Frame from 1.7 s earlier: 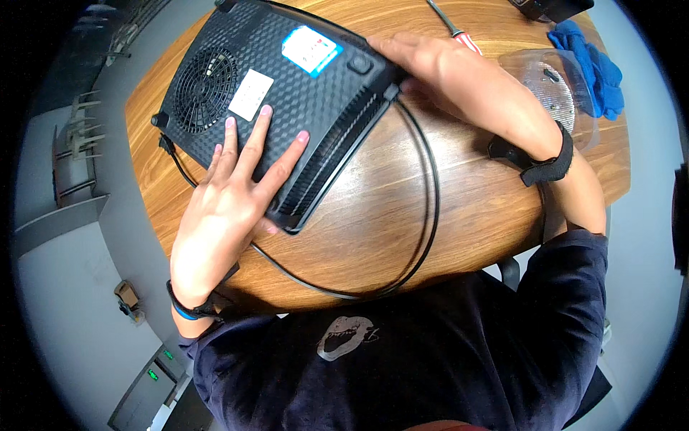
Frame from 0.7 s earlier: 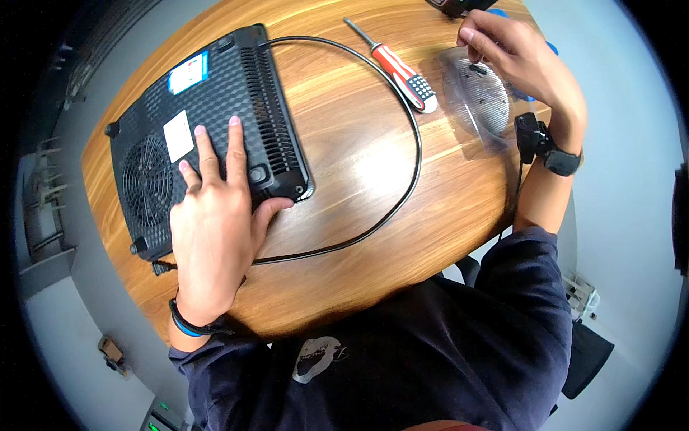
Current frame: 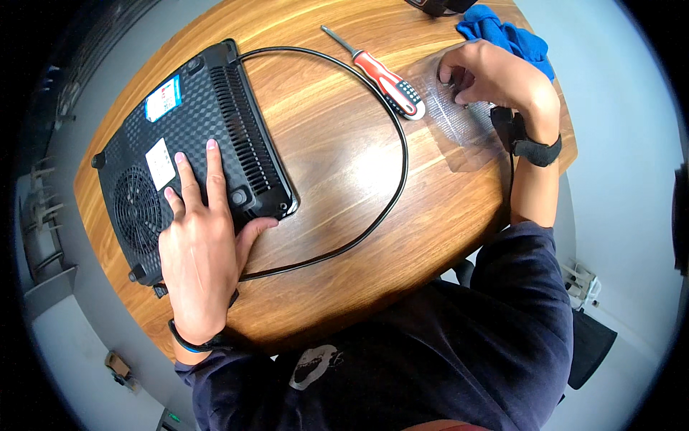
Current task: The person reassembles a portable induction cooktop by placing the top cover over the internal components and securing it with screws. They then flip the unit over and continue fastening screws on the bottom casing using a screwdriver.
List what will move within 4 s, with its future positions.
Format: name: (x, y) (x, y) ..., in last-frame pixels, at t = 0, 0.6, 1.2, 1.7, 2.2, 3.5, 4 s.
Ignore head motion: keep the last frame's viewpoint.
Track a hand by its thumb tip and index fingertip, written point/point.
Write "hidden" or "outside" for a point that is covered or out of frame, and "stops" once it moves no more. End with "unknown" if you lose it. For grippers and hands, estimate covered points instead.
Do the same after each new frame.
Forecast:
red and white screwdriver: (379, 75) (379, 75) (379, 75) (379, 75) (379, 75) (375, 63) (379, 58)
small silver screw: hidden hidden hidden hidden (384, 87) (233, 179) (224, 176)
left hand: (262, 219)/(206, 144) (264, 214)/(211, 139) (272, 209)/(217, 138) (267, 209)/(216, 138) (254, 223)/(225, 157) (226, 189)/(221, 175) (220, 187)/(216, 178)
right hand: (459, 99)/(449, 76) (460, 101)/(453, 87) (469, 104)/(462, 90) (463, 95)/(459, 85) (399, 86)/(391, 75) (379, 77)/(377, 57) (389, 73)/(377, 34)

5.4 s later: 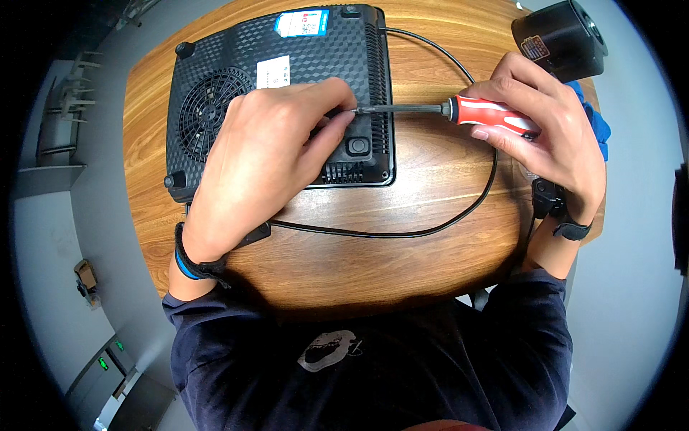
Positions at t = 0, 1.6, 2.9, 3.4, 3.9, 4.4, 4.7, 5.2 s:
red and white screwdriver: (468, 110) (465, 108) (478, 162) (463, 162) (428, 173) (415, 157) (408, 156) (435, 152)
small silver screw: (355, 111) (349, 109) (398, 168) (396, 167) (388, 170) stops
left hand: (343, 118)/(346, 103) (342, 118)/(352, 98) (334, 168)/(361, 153) (327, 166)/(364, 152) (330, 160)/(362, 149) (337, 158)/(373, 142) (337, 159)/(369, 143) (352, 156)/(373, 143)
right hand: (479, 135)/(481, 95) (476, 137)/(481, 96) (495, 182)/(489, 148) (483, 176)/(479, 147) (457, 183)/(454, 167) (434, 174)/(433, 129) (446, 157)/(430, 122) (449, 170)/(473, 110)

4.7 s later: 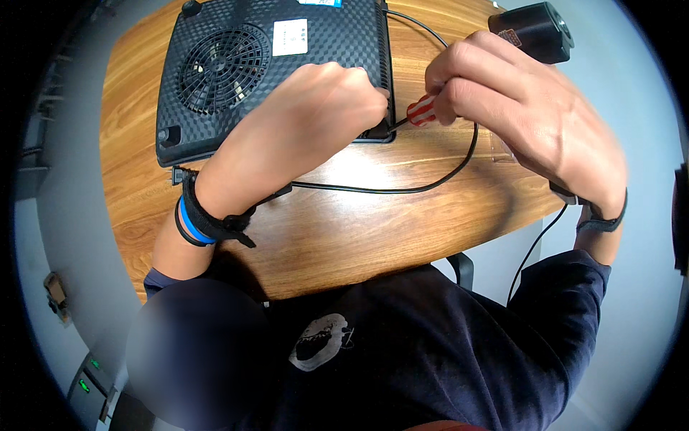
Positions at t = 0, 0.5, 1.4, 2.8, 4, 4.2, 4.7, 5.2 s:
red and white screwdriver: (424, 111) (442, 111) (439, 104) (437, 112) (447, 115) (453, 119) (478, 84) (427, 86)
left hand: (343, 118)/(374, 105) (360, 115)/(378, 105) (360, 110)/(374, 104) (366, 105)/(384, 95) (359, 116)/(382, 106) (357, 111)/(380, 100) (351, 121)/(377, 111) (352, 120)/(380, 109)
right hand: (457, 112)/(450, 82) (457, 124)/(476, 79) (447, 121)/(459, 68) (467, 122)/(467, 88) (457, 104)/(483, 77) (467, 115)/(493, 88) (494, 91)/(512, 74) (435, 123)/(447, 97)

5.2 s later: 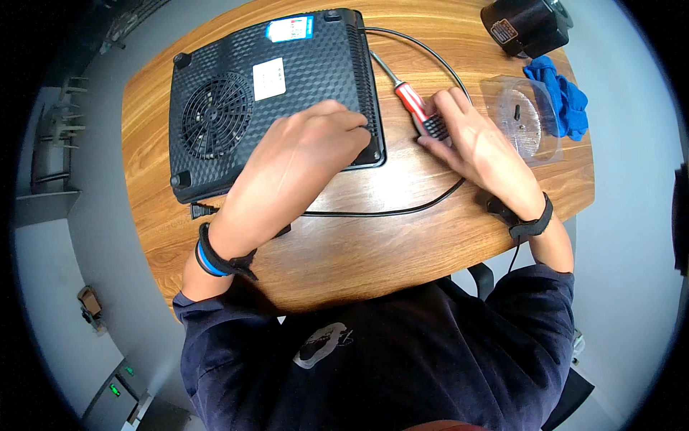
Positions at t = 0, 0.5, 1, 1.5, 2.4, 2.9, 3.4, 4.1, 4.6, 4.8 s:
red and white screwdriver: (412, 102) (393, 111) (393, 111) (393, 111) (393, 111) (412, 104) (413, 87) stops
small silver screw: hidden hidden hidden hidden (366, 120) (330, 92) (320, 86) (323, 89) (322, 88) (325, 94)
left hand: (334, 152)/(361, 136) (332, 156)/(352, 134) (327, 158)/(347, 138) (334, 162)/(354, 142) (350, 126)/(349, 113) (320, 102)/(312, 96) (314, 92)/(307, 86) (319, 96)/(312, 87) stops
right hand: (428, 138)/(436, 110) (514, 86)/(519, 83) (505, 129)/(505, 113) (511, 114)/(514, 106) (375, 123)/(378, 107) (427, 143)/(430, 124) (427, 103)/(423, 74) stops

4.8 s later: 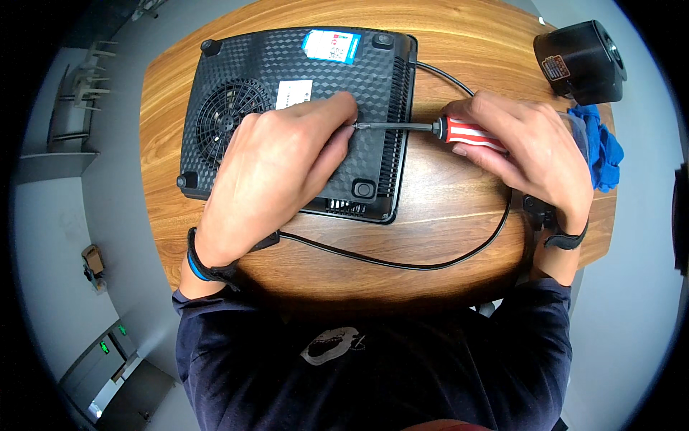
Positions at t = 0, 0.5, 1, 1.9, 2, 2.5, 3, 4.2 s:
black induction cooktop: (297, 112) (297, 112) (296, 113) (289, 131) stops
red and white screwdriver: (452, 129) (456, 126) (509, 92) (497, 110) (496, 109) (502, 107) (503, 102) (468, 56)
small silver screw: (354, 126) (357, 123) (432, 56) (432, 94) (432, 93) (435, 93) (437, 94) (433, 99)
left hand: (348, 129)/(344, 118) (351, 138)/(350, 106) (350, 218)/(389, 184) (323, 240)/(350, 228) (325, 240)/(350, 229) (322, 239)/(350, 228) (319, 241)/(350, 228) (395, 138)/(410, 108)
right hand: (462, 151)/(464, 115) (470, 144)/(469, 113) (525, 116)/(517, 82) (517, 128)/(511, 102) (519, 127)/(513, 99) (525, 127)/(526, 99) (515, 117)/(521, 86) (504, 52)/(478, 21)

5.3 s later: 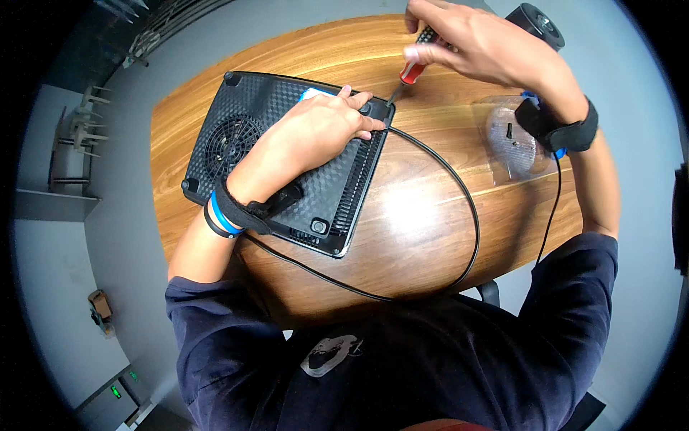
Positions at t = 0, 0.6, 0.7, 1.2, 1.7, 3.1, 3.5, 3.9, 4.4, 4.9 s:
red and white screwdriver: (412, 69) (407, 75) (405, 74) (414, 68) (409, 67) (404, 73) (405, 69) (396, 63) (415, 66) (422, 68)
small silver screw: (389, 105) (392, 105) (394, 106) (403, 104) (401, 105) (414, 104) (409, 104) (400, 102) (408, 102) hidden
left hand: (364, 133)/(375, 121) (365, 133)/(376, 122) (365, 133)/(375, 122) (364, 137)/(376, 124) (363, 136)/(379, 120) (361, 134)/(378, 105) (358, 138)/(377, 108) (360, 137)/(381, 108) stops
right hand: (416, 56)/(429, 32) (409, 64)/(410, 46) (406, 59)/(412, 40) (412, 67)/(410, 45) (399, 49)/(401, 28) (399, 81)/(404, 59) (400, 80)/(387, 63) (395, 59)/(395, 39) (410, 66)/(412, 39) (411, 63)/(428, 43)

